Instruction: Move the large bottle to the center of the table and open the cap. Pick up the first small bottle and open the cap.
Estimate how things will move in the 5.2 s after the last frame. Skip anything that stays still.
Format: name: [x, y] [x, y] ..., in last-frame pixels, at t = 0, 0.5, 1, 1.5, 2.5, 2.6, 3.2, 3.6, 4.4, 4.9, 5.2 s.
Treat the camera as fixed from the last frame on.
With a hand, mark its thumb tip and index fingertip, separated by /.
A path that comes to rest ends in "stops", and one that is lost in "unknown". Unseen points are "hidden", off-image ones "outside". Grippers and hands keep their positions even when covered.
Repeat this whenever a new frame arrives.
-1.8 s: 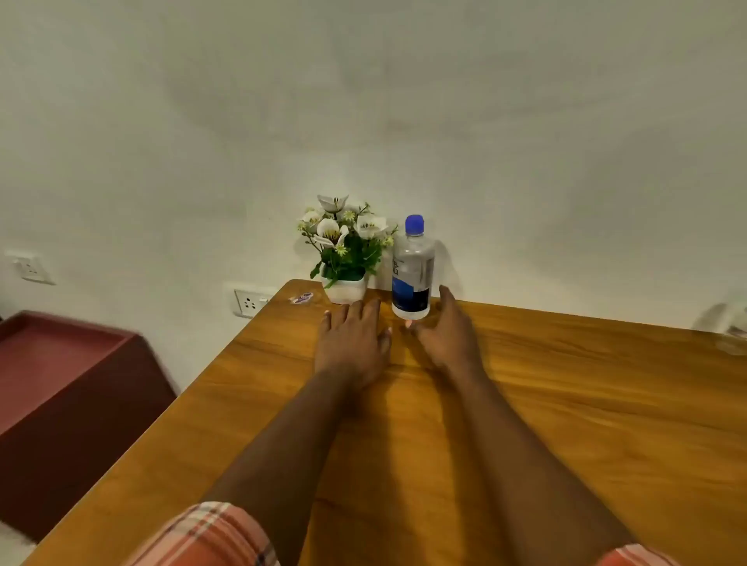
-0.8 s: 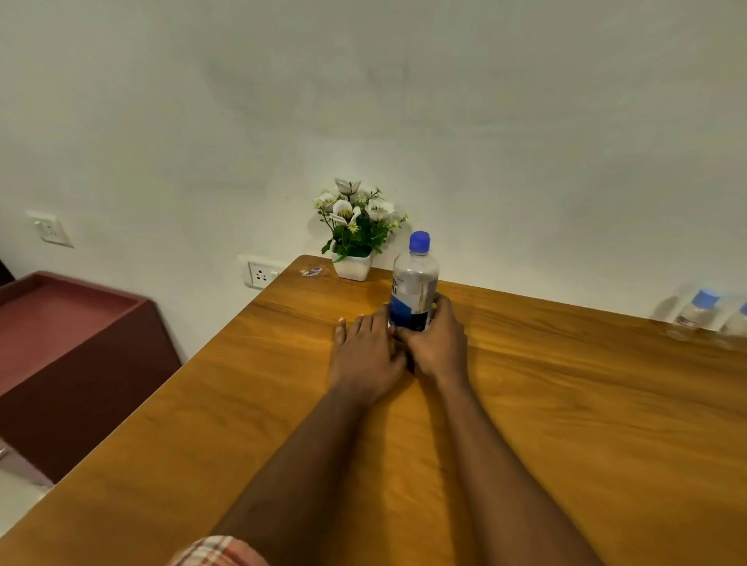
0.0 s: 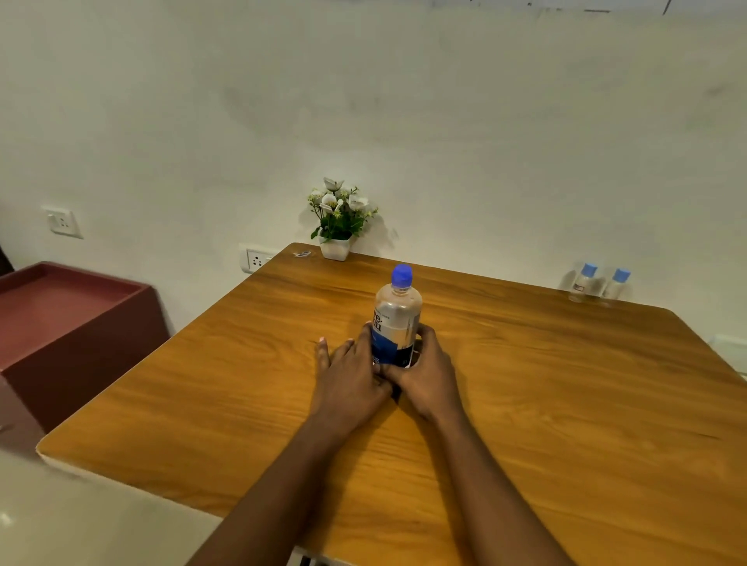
dark blue bottle cap: [402, 275] [402, 277] [404, 278] [402, 278] [406, 274] [410, 274] [437, 307] [429, 338] stops
left hand: [394, 371]/[367, 314] [408, 368]/[366, 310] [411, 363]/[370, 313] [409, 360]/[373, 315] [409, 360]/[373, 315] [408, 360]/[372, 316] [405, 357]/[369, 311] [397, 350]/[362, 309] [387, 362]/[343, 316] [441, 405]/[432, 373] [522, 392]/[515, 363]
right hand: [373, 364]/[408, 322] [401, 330]/[426, 310] [379, 248]/[416, 252] [402, 281]/[387, 268] [412, 280]/[386, 269] [414, 285]/[390, 269] [430, 310]/[430, 289] [421, 344]/[439, 306] [426, 354]/[462, 311] [478, 383]/[485, 353] [546, 370]/[557, 347]

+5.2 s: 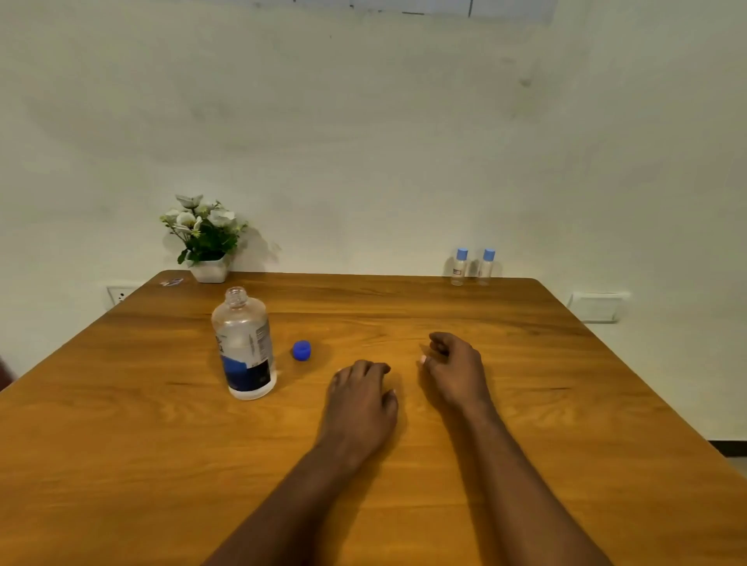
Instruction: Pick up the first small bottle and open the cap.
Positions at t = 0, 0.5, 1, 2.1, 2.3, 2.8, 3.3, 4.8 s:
small clear bottle: [459, 271] [459, 271] [459, 268] [378, 347] [362, 349] [353, 363] [359, 373] [359, 376]
small light blue cap: [462, 254] [462, 254] [463, 254] [391, 325] [378, 327] [381, 349] [390, 358] [391, 376]
left hand: [396, 385]/[390, 357] [433, 313]/[422, 302] [435, 287]/[422, 275] [366, 372]/[360, 337] [356, 371]/[357, 342] [353, 379]/[344, 350] [355, 382]/[354, 359] [348, 382]/[348, 351]
right hand: [423, 357]/[431, 333] [461, 294]/[477, 278] [452, 275]/[466, 270] [360, 364]/[375, 353] [343, 370]/[358, 356] [383, 322]/[380, 348] [375, 360]/[379, 340] [387, 373]/[382, 374]

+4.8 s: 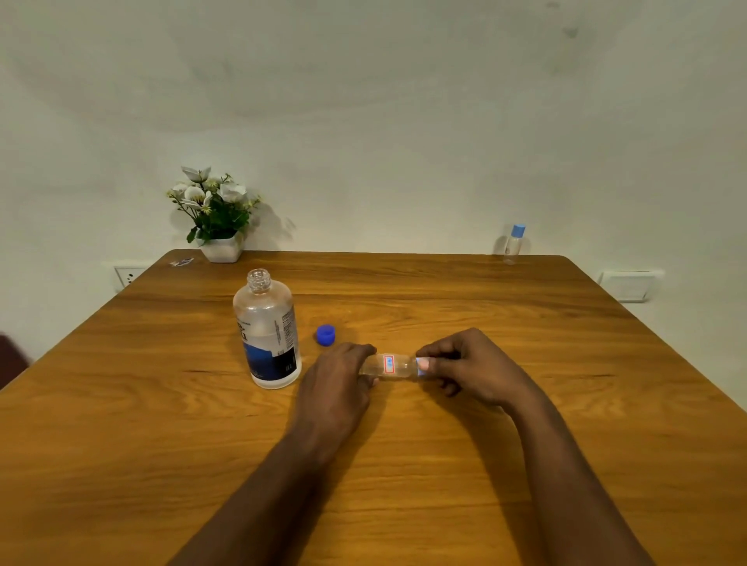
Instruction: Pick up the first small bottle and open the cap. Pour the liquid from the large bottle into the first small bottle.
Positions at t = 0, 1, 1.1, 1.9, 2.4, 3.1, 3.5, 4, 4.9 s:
large clear bottle with blue label: [267, 331] [267, 331] [267, 331] [267, 331] [267, 331] [267, 327] [280, 316] [268, 319] [261, 317]
small clear bottle: [389, 366] [383, 358] [383, 356] [381, 356] [370, 358] [336, 343] [340, 329] [329, 338] [323, 346]
small light blue cap: [424, 366] [429, 323] [428, 328] stops
left hand: [376, 372]/[375, 338] [385, 369]/[381, 347] [386, 368]/[378, 344] [365, 387]/[361, 371] [261, 367]/[255, 369] [303, 364]/[258, 322] [296, 352]/[265, 301] [272, 352]/[244, 301] [245, 351]/[231, 294]
right hand: [419, 363]/[413, 363] [421, 338]/[427, 315] [422, 341]/[427, 320] [447, 355]/[440, 332] [357, 377]/[374, 353] [329, 370]/[341, 337] [342, 360]/[329, 341] [328, 366]/[327, 337] [324, 373]/[321, 348]

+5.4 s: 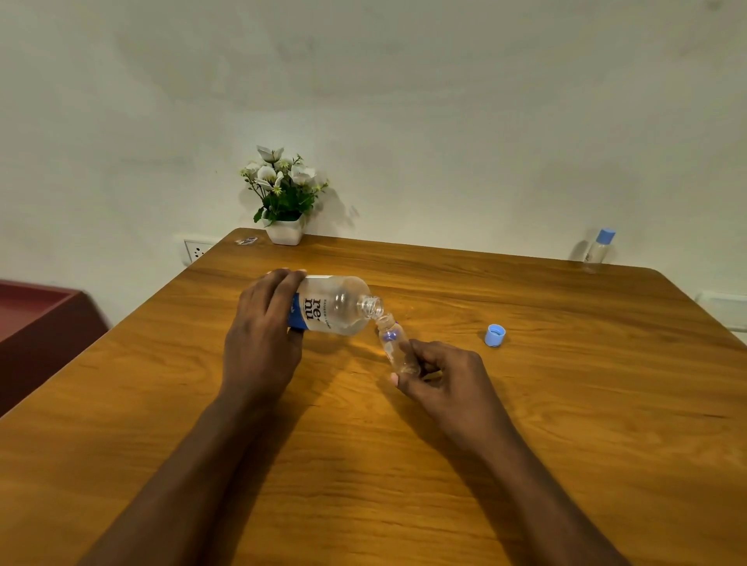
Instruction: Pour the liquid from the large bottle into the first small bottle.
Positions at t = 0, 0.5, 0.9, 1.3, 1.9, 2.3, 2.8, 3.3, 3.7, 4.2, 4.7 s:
left hand: [300, 332]/[299, 275] [293, 329]/[297, 273] [289, 327]/[295, 271] [287, 327]/[295, 271] [283, 323]/[295, 266] stops

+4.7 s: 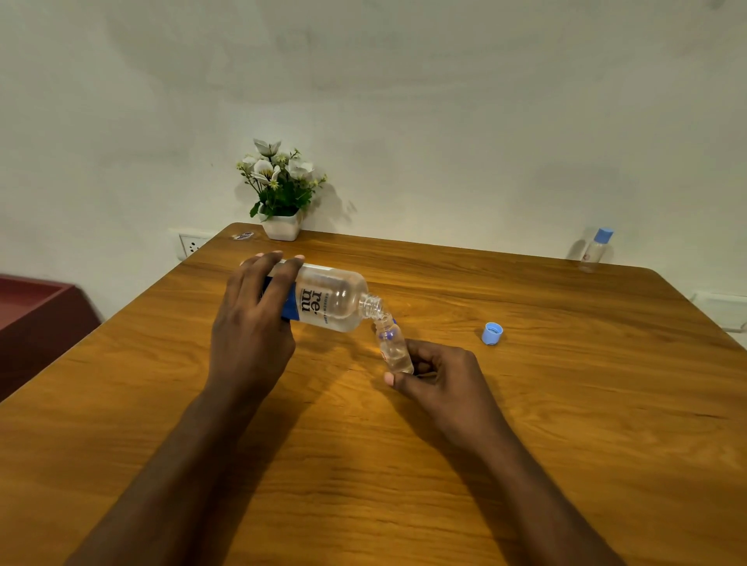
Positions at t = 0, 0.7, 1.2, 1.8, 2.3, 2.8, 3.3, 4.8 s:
left hand: [276, 316]/[290, 259] [276, 317]/[291, 260] [276, 317]/[291, 260] [274, 316]/[291, 260] [278, 317]/[292, 260] [275, 318]/[292, 262] [276, 317]/[291, 261] [326, 340]/[298, 280]

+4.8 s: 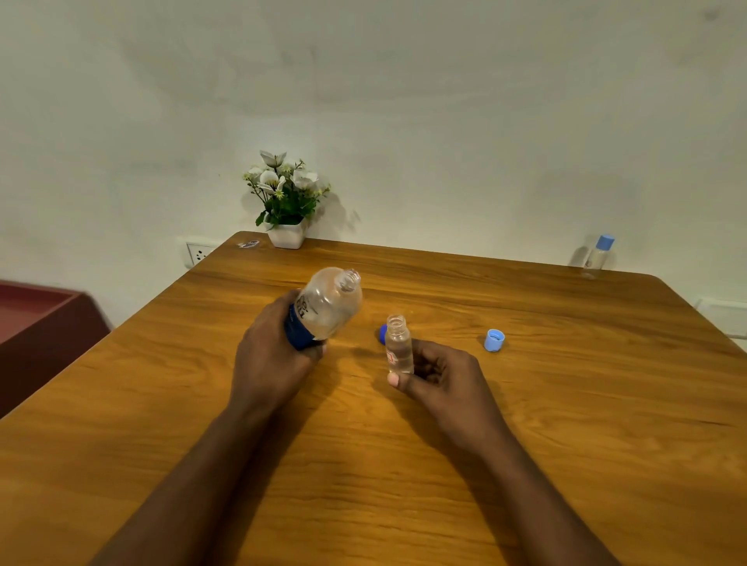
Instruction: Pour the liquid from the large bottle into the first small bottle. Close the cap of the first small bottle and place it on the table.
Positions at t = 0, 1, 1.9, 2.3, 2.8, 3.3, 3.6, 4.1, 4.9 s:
large clear bottle with blue label: [322, 309] [297, 301] stops
small clear bottle: [399, 347] [426, 339] [426, 336] [417, 337] [417, 337] [418, 340] [420, 342] stops
small light blue cap: [494, 340] [494, 340] [494, 340] [494, 340] [481, 331] [459, 324] [460, 323] [455, 325] [452, 326]
left hand: [330, 346]/[303, 287] [406, 378]/[399, 332] [423, 362]/[428, 345] [424, 364]/[410, 328] [422, 363]/[409, 331] [422, 364]/[410, 331] [420, 367]/[417, 339] stops
right hand: [389, 375]/[387, 347] [408, 364]/[414, 339] [412, 350]/[411, 343] [518, 335]/[522, 320] [473, 335]/[478, 322] [456, 330]/[463, 306] [461, 328]/[455, 303] [454, 330]/[457, 305] [464, 329]/[460, 301]

